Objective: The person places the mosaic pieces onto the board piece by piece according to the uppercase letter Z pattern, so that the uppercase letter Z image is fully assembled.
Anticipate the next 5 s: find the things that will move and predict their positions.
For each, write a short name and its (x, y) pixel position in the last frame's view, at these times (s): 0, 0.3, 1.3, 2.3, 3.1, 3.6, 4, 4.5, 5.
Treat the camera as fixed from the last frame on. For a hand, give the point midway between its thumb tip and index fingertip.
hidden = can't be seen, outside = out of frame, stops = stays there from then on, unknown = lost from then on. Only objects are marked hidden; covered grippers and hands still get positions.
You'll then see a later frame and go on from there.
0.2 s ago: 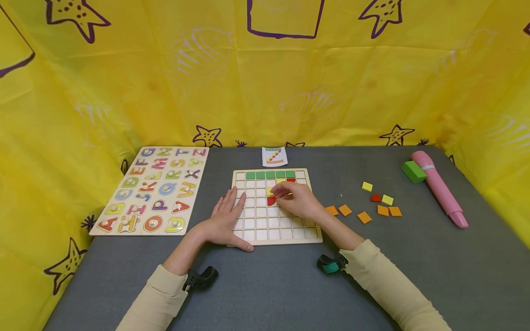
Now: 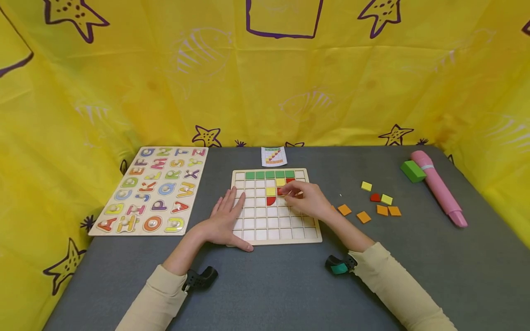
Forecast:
yellow square tile: (366, 186) (366, 186) (367, 187) (312, 190) (263, 201) stops
right hand: (280, 196) (297, 195) (362, 187) (310, 191) (261, 203) (260, 200) (280, 200) (323, 202) (370, 197)

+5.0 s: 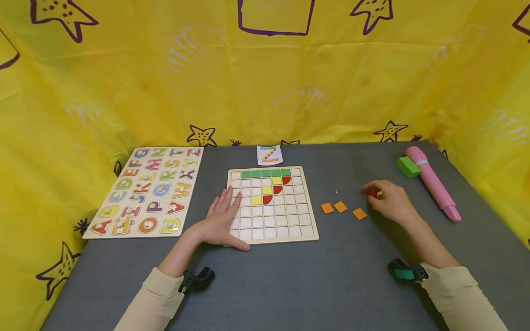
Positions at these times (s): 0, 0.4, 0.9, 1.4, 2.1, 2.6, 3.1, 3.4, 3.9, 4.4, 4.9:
red quarter-circle tile: (368, 193) (365, 193) (361, 194) (353, 193) (339, 191) (286, 204) (258, 210) stops
right hand: (366, 194) (363, 193) (360, 194) (354, 195) (338, 196) (284, 209) (253, 211) (254, 211) (280, 200) (338, 195) (372, 193)

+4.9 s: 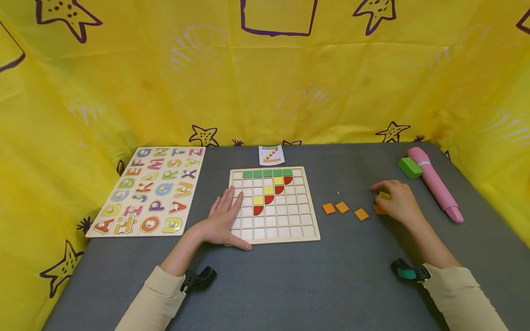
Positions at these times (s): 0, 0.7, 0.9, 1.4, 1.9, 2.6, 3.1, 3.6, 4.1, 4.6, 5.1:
yellow square tile: (384, 195) (360, 193) (356, 192) (311, 194) (259, 207) (246, 211) stops
orange square tile: (329, 209) (329, 209) (329, 209) (329, 209) (329, 209) (329, 209) (329, 209) (327, 208) (325, 205) (289, 208) (252, 220)
right hand: (374, 194) (360, 193) (357, 193) (312, 197) (261, 211) (247, 215) (280, 210) (327, 210) (324, 208) (290, 214) (253, 226)

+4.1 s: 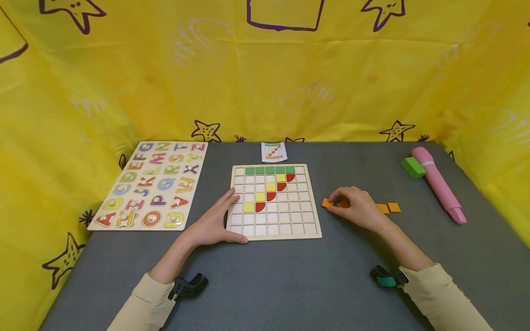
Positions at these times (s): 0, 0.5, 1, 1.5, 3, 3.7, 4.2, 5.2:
orange square tile: (327, 203) (291, 206) (254, 217) (247, 219) stops
orange square tile: (344, 206) (344, 206) (344, 206) (344, 206) (341, 206) (320, 205) (286, 214) (261, 217)
right hand: (326, 207) (292, 211) (255, 223) (247, 224) (341, 209) (320, 209) (288, 219) (267, 216)

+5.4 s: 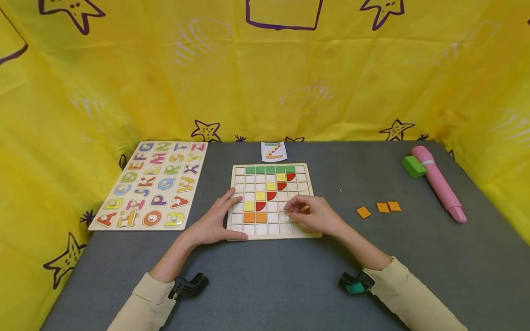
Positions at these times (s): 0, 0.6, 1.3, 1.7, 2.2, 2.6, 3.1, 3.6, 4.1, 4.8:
orange square tile: (364, 212) (364, 212) (340, 211) (336, 211) (303, 214) (281, 217) (273, 217) stops
right hand: (285, 215) (348, 210) (339, 211) (334, 212) (303, 218) (282, 223) (273, 218) (298, 214) (337, 212) (374, 208)

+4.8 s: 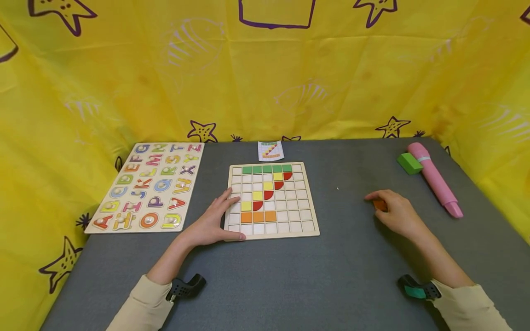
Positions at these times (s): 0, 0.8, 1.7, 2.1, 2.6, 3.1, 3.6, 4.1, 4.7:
orange square tile: (379, 204) (353, 206) (304, 213) (288, 214) (282, 215) stops
orange square tile: (391, 203) (391, 203) (391, 203) (391, 203) (391, 203) (391, 203) (383, 203) (377, 204) (350, 206)
right hand: (371, 205) (350, 204) (301, 213) (283, 215) (282, 212) (314, 207) (365, 201) (372, 203) (348, 207)

